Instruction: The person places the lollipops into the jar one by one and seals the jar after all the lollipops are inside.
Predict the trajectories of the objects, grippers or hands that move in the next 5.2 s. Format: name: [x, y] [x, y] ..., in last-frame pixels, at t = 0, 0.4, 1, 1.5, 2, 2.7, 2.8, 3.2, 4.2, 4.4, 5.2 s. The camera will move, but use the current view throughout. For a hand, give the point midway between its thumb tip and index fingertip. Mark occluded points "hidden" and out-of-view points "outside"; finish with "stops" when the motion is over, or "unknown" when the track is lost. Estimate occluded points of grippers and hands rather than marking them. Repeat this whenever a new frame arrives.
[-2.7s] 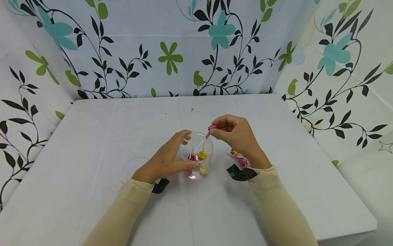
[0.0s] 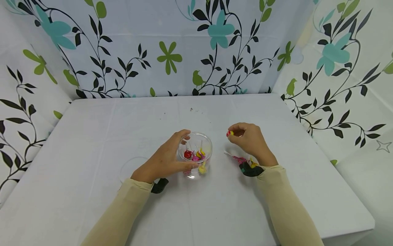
red and yellow lollipop: [230, 134] [225, 128] [215, 130] [209, 134] [204, 138] [200, 155] stops
yellow lollipop: [253, 165] [253, 165] [253, 165] [253, 165] [253, 165] [253, 165] [253, 165] [253, 165] [256, 170] [257, 171] [251, 149]
right hand: [225, 135] [220, 130] [211, 130] [205, 135] [200, 138] [199, 140] [201, 138] [222, 137] [249, 165] [250, 165] [251, 146]

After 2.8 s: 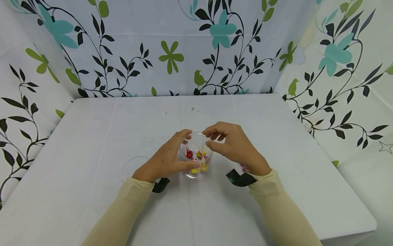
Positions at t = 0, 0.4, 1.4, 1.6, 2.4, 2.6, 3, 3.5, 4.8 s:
yellow lollipop: [254, 165] [254, 165] [258, 170] [259, 171] [252, 149] [250, 143] [246, 138] [242, 134] [214, 135]
right hand: [203, 138] [223, 137] [250, 165] [251, 165] [253, 146] [250, 139] [246, 133] [242, 130] [215, 132]

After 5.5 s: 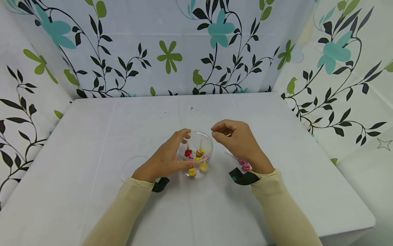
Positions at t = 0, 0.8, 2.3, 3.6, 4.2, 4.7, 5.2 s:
pink lollipop: [242, 161] [242, 160] [237, 143] [232, 135] [225, 134] [215, 137] [209, 140]
right hand: [210, 133] [233, 152] [233, 138] [231, 130] [225, 130] [216, 134] [209, 138]

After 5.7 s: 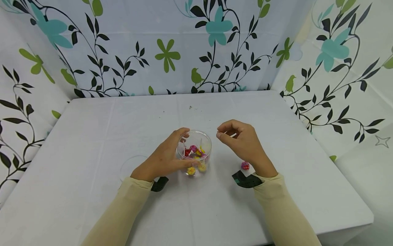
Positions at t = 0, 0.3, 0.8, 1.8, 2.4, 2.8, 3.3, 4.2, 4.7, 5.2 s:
pink lollipop: [245, 165] [245, 165] [245, 165] [247, 166] [239, 158] [235, 150] [232, 143] [227, 134] [223, 130] [212, 133]
right hand: [215, 133] [225, 134] [239, 141] [239, 152] [240, 143] [239, 139] [238, 138] [236, 130] [233, 126] [222, 128]

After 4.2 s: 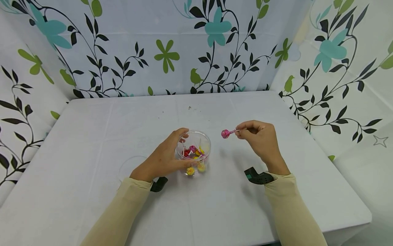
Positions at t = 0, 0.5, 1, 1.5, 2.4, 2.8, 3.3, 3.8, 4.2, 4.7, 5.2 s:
pink lollipop: [226, 134] [222, 130] [212, 133] [204, 138] [193, 152] [193, 152] [193, 152] [193, 152] [193, 152] hidden hidden
clear plastic jar lid: [134, 171] [134, 171] [134, 171] [134, 171] hidden hidden [138, 168] [152, 147] [167, 137] [189, 142] [194, 144]
right hand: [235, 130] [232, 126] [222, 128] [213, 132] [210, 133] [210, 133] [210, 132] [208, 133] stops

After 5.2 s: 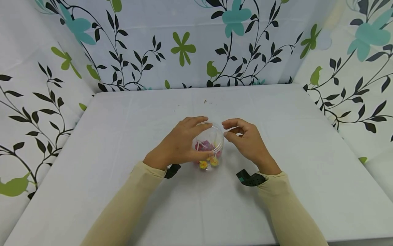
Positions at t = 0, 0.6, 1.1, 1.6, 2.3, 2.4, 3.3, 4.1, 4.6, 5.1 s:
left hand: [209, 139] [210, 140] [204, 139] stops
right hand: [220, 129] [221, 128] [205, 139] [202, 143] [201, 145] [201, 146] [199, 146] [199, 144] [199, 144] [202, 141]

